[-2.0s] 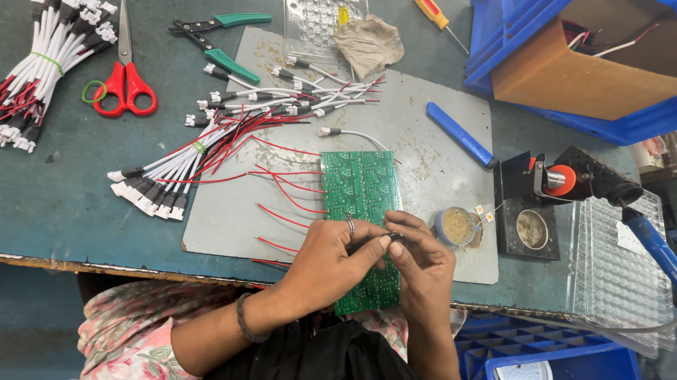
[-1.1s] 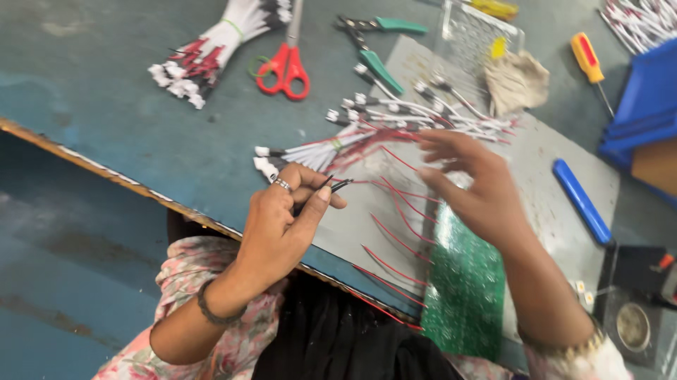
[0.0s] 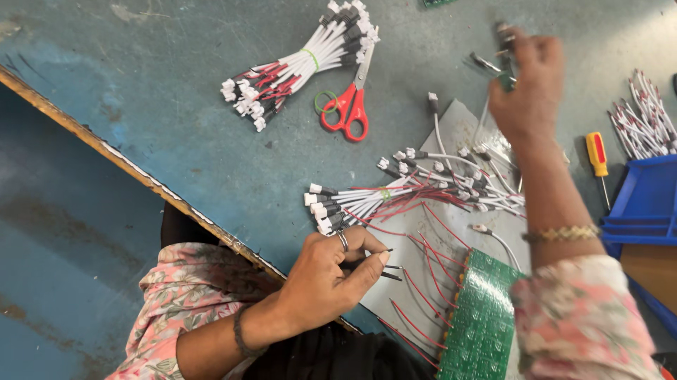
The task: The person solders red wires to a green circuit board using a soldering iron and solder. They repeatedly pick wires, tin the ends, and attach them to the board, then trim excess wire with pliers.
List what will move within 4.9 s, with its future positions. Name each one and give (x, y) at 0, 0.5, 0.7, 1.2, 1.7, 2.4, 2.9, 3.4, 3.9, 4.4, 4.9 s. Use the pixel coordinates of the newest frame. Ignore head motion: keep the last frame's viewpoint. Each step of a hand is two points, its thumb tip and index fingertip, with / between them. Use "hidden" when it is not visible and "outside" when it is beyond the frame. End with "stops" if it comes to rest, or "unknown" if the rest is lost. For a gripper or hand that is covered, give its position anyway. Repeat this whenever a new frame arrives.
bunch of short black wires: (372, 265) (411, 293) (422, 301) (422, 303) (422, 299) (419, 290) (402, 287) (343, 255) (360, 250) (504, 331) (516, 359)
green-handled wire stripper pliers: (512, 58) (465, 307) (449, 314) (447, 320) (447, 321) (446, 314) (444, 312) (468, 84) (430, 76) stops
left hand: (382, 258)/(379, 255) (431, 288)/(430, 284) (443, 302)/(440, 301) (446, 303)/(439, 304) (446, 300)/(438, 300) (443, 294)/(437, 294) (422, 289)/(420, 287) (341, 247)/(346, 249) (360, 258)/(363, 256) (501, 336)/(493, 340) (523, 377)/(508, 366)
right hand: (506, 79)/(513, 30) (471, 369)/(453, 288) (454, 371)/(437, 294) (450, 379)/(433, 292) (457, 377)/(432, 290) (446, 365)/(425, 289) (439, 350)/(420, 290) (450, 118)/(463, 57) (446, 96)/(467, 52) (547, 372)/(563, 349) (543, 372)/(555, 353)

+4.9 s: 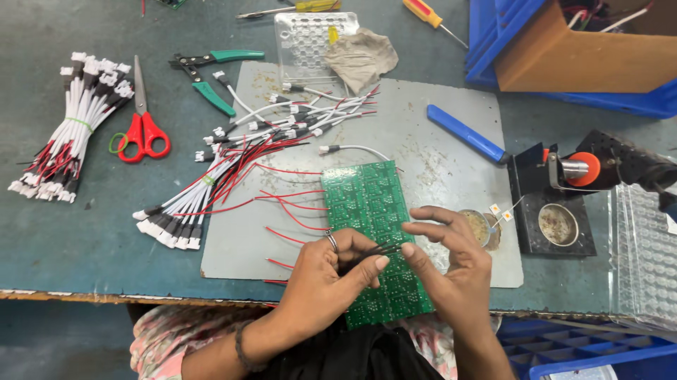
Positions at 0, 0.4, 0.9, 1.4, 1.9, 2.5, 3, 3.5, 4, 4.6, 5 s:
bunch of short black wires: (376, 251) (263, 246) (163, 269) (162, 270) (225, 275) (217, 268) (228, 266) (237, 262) (220, 259) (266, 249) (339, 250)
green-handled wire stripper pliers: (209, 71) (209, 71) (203, 68) (272, 80) (335, 285) (310, 284) (308, 282) (312, 282) (448, 199) (398, 108) (396, 113)
left hand: (383, 263)/(377, 261) (276, 254)/(274, 252) (173, 273)/(179, 269) (170, 272)/(180, 268) (242, 278)/(251, 271) (236, 272)/(242, 267) (246, 266)/(248, 258) (254, 260)/(265, 254) (233, 255)/(238, 262) (266, 258)/(283, 259) (335, 258)/(350, 262)
right hand: (404, 248)/(408, 225) (363, 213)/(360, 187) (212, 110)/(201, 38) (263, 105)/(269, 80) (332, 345)/(324, 257) (313, 337)/(297, 257) (309, 332)/(289, 270) (317, 336)/(301, 280) (436, 238)/(451, 156) (387, 114)/(413, 71) (448, 256)/(454, 234)

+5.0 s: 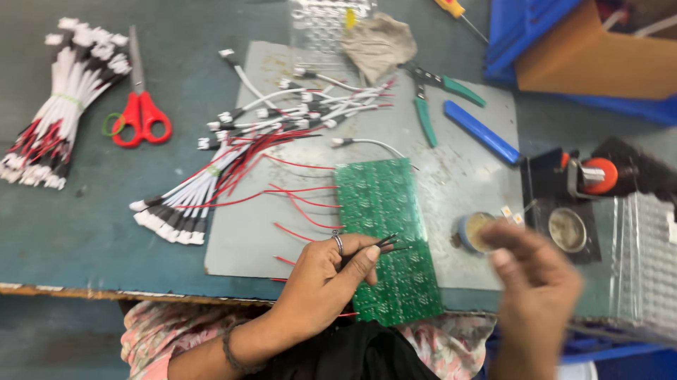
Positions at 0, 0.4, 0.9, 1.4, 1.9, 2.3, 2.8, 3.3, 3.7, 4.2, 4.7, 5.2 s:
bunch of short black wires: (377, 245) (416, 266) (409, 263) (427, 277) (423, 291) (410, 270) (423, 283) (421, 314) (423, 310) (422, 306) (420, 306) (422, 299)
small blue tub of flux: (478, 232) (478, 232) (478, 232) (477, 242) (472, 287) (487, 286) (492, 293) (476, 305) (469, 313) (465, 312) (466, 306) (466, 305)
left hand: (374, 252)/(387, 257) (418, 274)/(426, 276) (414, 270)/(413, 264) (425, 283)/(418, 287) (424, 293)/(413, 301) (407, 277)/(399, 282) (419, 287)/(414, 296) (427, 316)/(408, 323) (423, 316)/(400, 325) (421, 308)/(397, 317) (417, 307)/(399, 320) (424, 303)/(408, 309)
right hand: (488, 253)/(494, 231) (429, 276)/(425, 267) (460, 265)/(487, 244) (444, 255)/(514, 232) (428, 300)/(527, 309) (447, 292)/(553, 310) (447, 301)/(564, 327) (432, 309)/(551, 334) (426, 321)/(540, 348) (420, 315)/(538, 348) (420, 311)/(535, 342) (419, 310)/(536, 341)

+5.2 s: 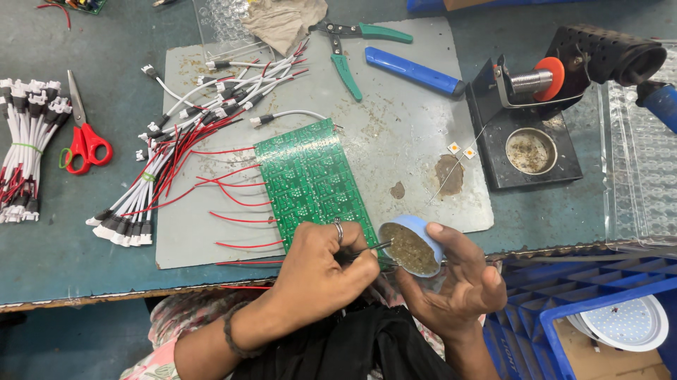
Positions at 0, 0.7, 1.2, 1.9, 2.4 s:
bunch of short black wires: (368, 251) (373, 249) (378, 252) (370, 240) (360, 237)
small blue tub of flux: (410, 247) (413, 245) (410, 248) (413, 252) (428, 245)
left hand: (369, 254)/(355, 263) (375, 251)/(358, 261) (370, 251)/(358, 267) (365, 237)/(355, 257) (358, 244)/(358, 245)
right hand: (394, 263)/(487, 270) (395, 258)/(488, 265) (394, 266)/(487, 274) (399, 267)/(497, 278) (410, 262)/(518, 266)

